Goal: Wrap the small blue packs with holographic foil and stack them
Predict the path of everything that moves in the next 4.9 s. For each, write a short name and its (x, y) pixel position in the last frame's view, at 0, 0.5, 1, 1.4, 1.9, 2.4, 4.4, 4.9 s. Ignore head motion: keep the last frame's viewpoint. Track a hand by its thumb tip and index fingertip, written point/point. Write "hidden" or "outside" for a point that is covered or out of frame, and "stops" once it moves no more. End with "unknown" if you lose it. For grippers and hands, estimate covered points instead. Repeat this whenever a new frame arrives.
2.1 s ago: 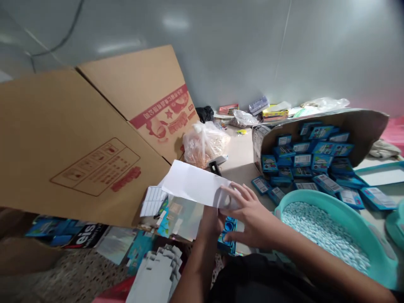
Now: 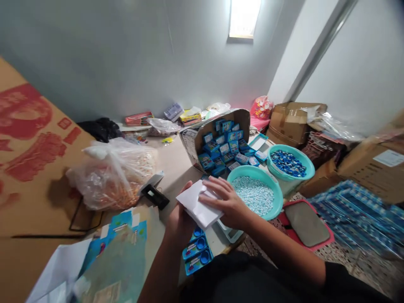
white paper sheet: (199, 204) (141, 247) (68, 288) (58, 291) (74, 296) stops
stack of clear and teal flat boxes: (118, 261) (118, 261) (118, 261) (118, 261) (118, 261) (131, 270) (125, 288) (128, 281)
right hand: (210, 211)/(198, 197) (164, 231)/(155, 219) (183, 218)/(182, 206) (179, 221)/(178, 209) (211, 207)/(209, 203) (143, 237)/(139, 230) (134, 246)/(141, 244) unknown

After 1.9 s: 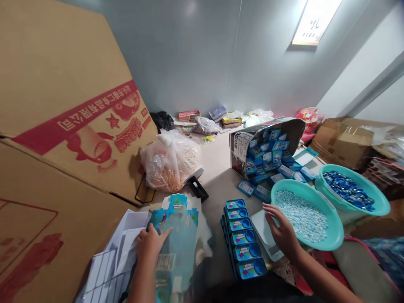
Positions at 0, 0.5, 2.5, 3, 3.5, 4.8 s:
stack of clear and teal flat boxes: (175, 246) (184, 250) (176, 266) (175, 260) (241, 187) (250, 193)
left hand: (168, 228)/(149, 225) (173, 234)/(149, 237) (155, 275)/(147, 284) (137, 290)/(137, 296) (185, 266)/(162, 263) unknown
right hand: (267, 215)/(263, 210) (200, 223)/(195, 215) (185, 229)/(191, 229) unknown

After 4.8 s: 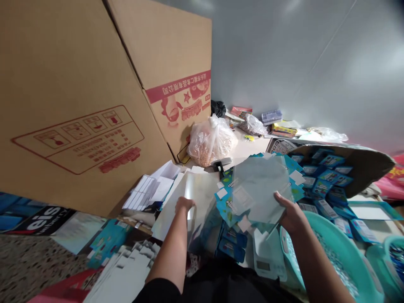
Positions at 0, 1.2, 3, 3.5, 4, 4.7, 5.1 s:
stack of clear and teal flat boxes: (260, 192) (256, 160) (234, 174) (240, 173) (247, 173) stops
stack of clear plastic film sheets: hidden (200, 203) hidden (227, 131) (234, 167) stops
holographic foil sheet: (168, 215) (168, 215) (168, 215) (168, 215) (168, 215) (168, 215) (193, 211)
right hand: (273, 194)/(272, 190) (264, 165)/(270, 162) (247, 179)/(246, 180) unknown

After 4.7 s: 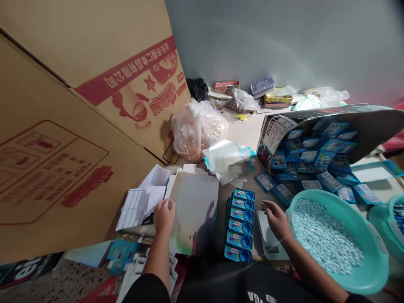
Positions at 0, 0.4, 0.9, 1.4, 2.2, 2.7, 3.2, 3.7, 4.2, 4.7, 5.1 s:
holographic foil sheet: (193, 212) (188, 216) (179, 225) hidden hidden hidden hidden (254, 173) (247, 166) hidden hidden
holographic foil sheet: hidden hidden hidden hidden hidden hidden outside (197, 221) (194, 220) hidden hidden
left hand: (174, 202)/(172, 198) (184, 211)/(171, 207) (170, 207)/(165, 207) outside unknown
right hand: (263, 206)/(262, 203) (258, 192)/(256, 189) (257, 185)/(254, 183) (233, 237)/(214, 198) outside/(229, 250) (297, 300)/(268, 219) (261, 226)/(262, 222) (274, 170)/(273, 159) (272, 177)/(273, 148) (323, 211)/(319, 203) (347, 248)/(330, 233)

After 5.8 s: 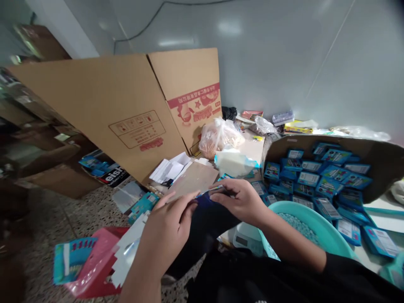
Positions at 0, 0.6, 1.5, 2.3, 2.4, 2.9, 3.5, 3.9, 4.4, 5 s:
holographic foil sheet: (203, 221) (215, 216) (223, 215) (220, 220) (221, 222) (220, 218) (218, 215) (221, 213) (224, 216) (227, 208)
left hand: (192, 205)/(200, 192) (203, 199)/(208, 184) (212, 198)/(218, 187) (215, 196)/(219, 193) (215, 198)/(217, 190) (219, 202)/(223, 202) (216, 200)/(216, 202) (217, 201)/(221, 198) (220, 204)/(224, 197) (225, 199)/(231, 191)
right hand: (210, 197)/(205, 193) (216, 183)/(212, 185) (223, 184)/(222, 198) (224, 195)/(211, 193) (225, 197)/(212, 194) (227, 198)/(219, 202) (227, 197)/(219, 193) (226, 197)/(218, 196) (232, 199)/(224, 202) (235, 193)/(232, 198)

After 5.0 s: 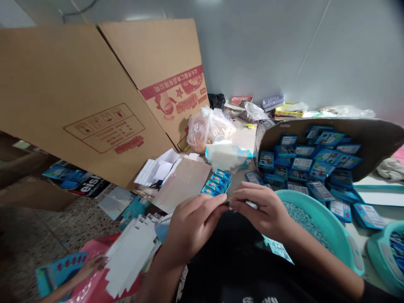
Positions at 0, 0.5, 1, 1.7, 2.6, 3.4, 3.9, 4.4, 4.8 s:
holographic foil sheet: (224, 223) (222, 224) (217, 235) (213, 236) (207, 232) (198, 228) (262, 191) (269, 199) (269, 205)
small holographic foil strip: hidden hidden hidden hidden hidden hidden (181, 209) (193, 205) (199, 202)
left hand: (220, 210)/(227, 199) (222, 208)/(226, 209) (217, 215)/(221, 208) (213, 212)/(217, 215) (211, 216)/(219, 206) (219, 231)/(226, 232) (181, 206)/(172, 199) (181, 203)/(180, 196) (180, 206)/(181, 196)
right hand: (232, 202)/(228, 209) (232, 208)/(220, 205) (226, 210)/(222, 213) (220, 221)/(221, 215) (221, 211)/(214, 211) (225, 206)/(222, 203) (292, 186)/(292, 184) (296, 197)/(298, 190) (208, 213)/(205, 197)

